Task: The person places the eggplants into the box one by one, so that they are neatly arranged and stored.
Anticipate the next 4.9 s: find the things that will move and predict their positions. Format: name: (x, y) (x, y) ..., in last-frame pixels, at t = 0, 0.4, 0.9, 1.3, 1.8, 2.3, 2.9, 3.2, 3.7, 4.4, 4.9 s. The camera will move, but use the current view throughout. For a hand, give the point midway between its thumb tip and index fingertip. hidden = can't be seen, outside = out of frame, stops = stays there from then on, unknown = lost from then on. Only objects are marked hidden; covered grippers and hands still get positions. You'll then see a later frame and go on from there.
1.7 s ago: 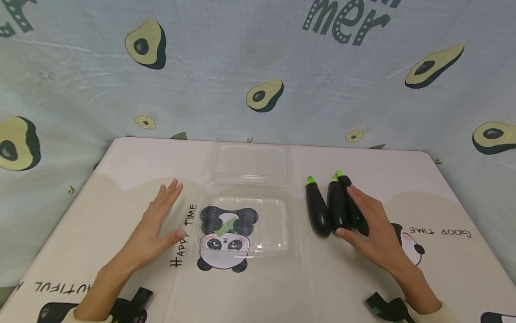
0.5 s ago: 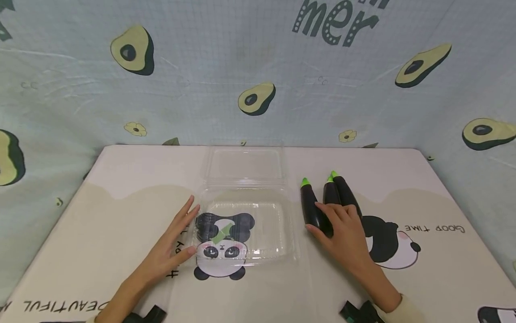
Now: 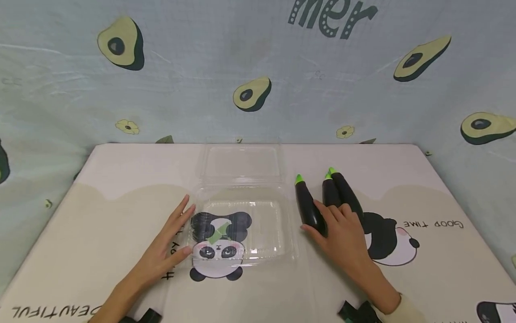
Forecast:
dark purple eggplant with green stem: (308, 206) (306, 206) (316, 196) (308, 181) (288, 177) (261, 188) (247, 200) (243, 206) stops
right hand: (305, 214) (305, 213) (315, 206) (313, 195) (298, 190) (272, 196) (259, 205) (256, 209) (255, 210) (256, 208) (256, 205)

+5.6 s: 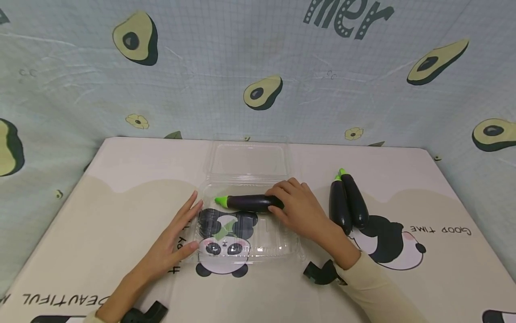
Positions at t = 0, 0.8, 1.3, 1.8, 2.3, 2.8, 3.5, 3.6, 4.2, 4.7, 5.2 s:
dark purple eggplant with green stem: (339, 205) (339, 205) (339, 205) (339, 205) (339, 205) (335, 205) (332, 203) (332, 203) (328, 202) (325, 201) (321, 201)
dark purple eggplant with green stem: (356, 198) (356, 198) (356, 198) (356, 198) (356, 198) (356, 198) (356, 198) (356, 198) (344, 190) (339, 192) (337, 194)
right hand: (264, 202) (284, 197) (305, 201) (320, 207) (330, 214) (330, 213) (327, 212) (327, 212) (325, 212) (322, 214) (318, 216)

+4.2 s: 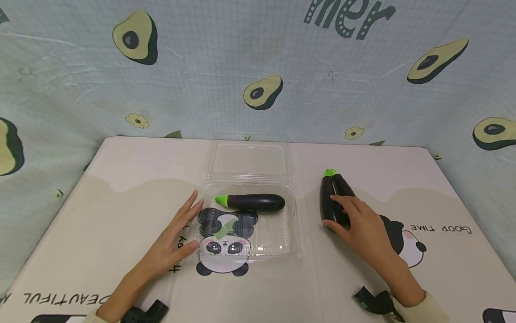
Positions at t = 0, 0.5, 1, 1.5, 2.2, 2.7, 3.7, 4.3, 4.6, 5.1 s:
dark purple eggplant with green stem: (329, 201) (325, 199) (322, 199) (320, 199) (319, 196) (320, 187) (288, 184) (263, 191) (253, 194) (242, 206)
dark purple eggplant with green stem: (344, 188) (340, 190) (337, 192) (340, 201) stops
right hand: (325, 211) (322, 213) (319, 215) (320, 214) (326, 210) (329, 201) (307, 196) (286, 201) (276, 205) (266, 213)

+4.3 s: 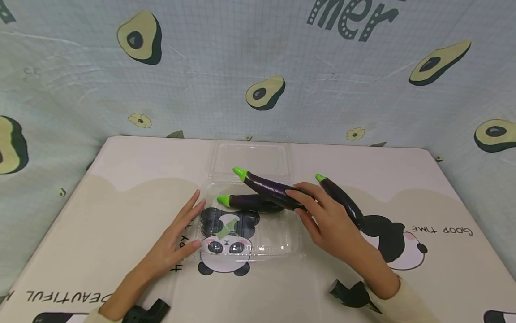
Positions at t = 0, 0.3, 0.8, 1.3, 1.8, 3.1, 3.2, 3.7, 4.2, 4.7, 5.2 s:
dark purple eggplant with green stem: (270, 190) (260, 195) (250, 206) (248, 214) stops
right hand: (288, 201) (278, 205) (268, 213) (263, 221) (260, 225) (259, 221) (260, 220) (261, 220) (261, 220) (261, 220) (265, 214)

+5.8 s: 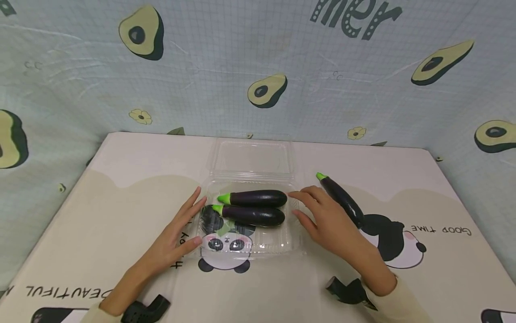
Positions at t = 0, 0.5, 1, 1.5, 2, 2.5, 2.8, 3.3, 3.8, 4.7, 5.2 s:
dark purple eggplant with green stem: (343, 199) (343, 199) (343, 199) (343, 199) (343, 200) (340, 201) (339, 200) (339, 200) (339, 195) (317, 185) (301, 188)
right hand: (289, 204) (314, 204) (339, 206) (353, 208) (349, 210) (346, 210) (346, 210) (345, 210) (346, 208) (328, 199) (313, 201)

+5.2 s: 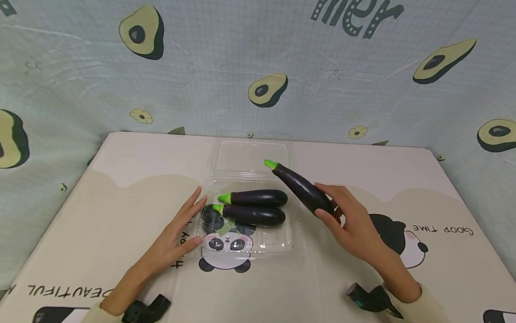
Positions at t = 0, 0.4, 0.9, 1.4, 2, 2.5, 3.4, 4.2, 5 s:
dark purple eggplant with green stem: (302, 188) (288, 194) (268, 207) (256, 219) (250, 227) (245, 233) (244, 234) (244, 239) (247, 240)
right hand: (314, 201) (301, 204) (282, 213) (269, 224) (262, 233) (258, 235) (259, 233) (260, 237) (286, 217)

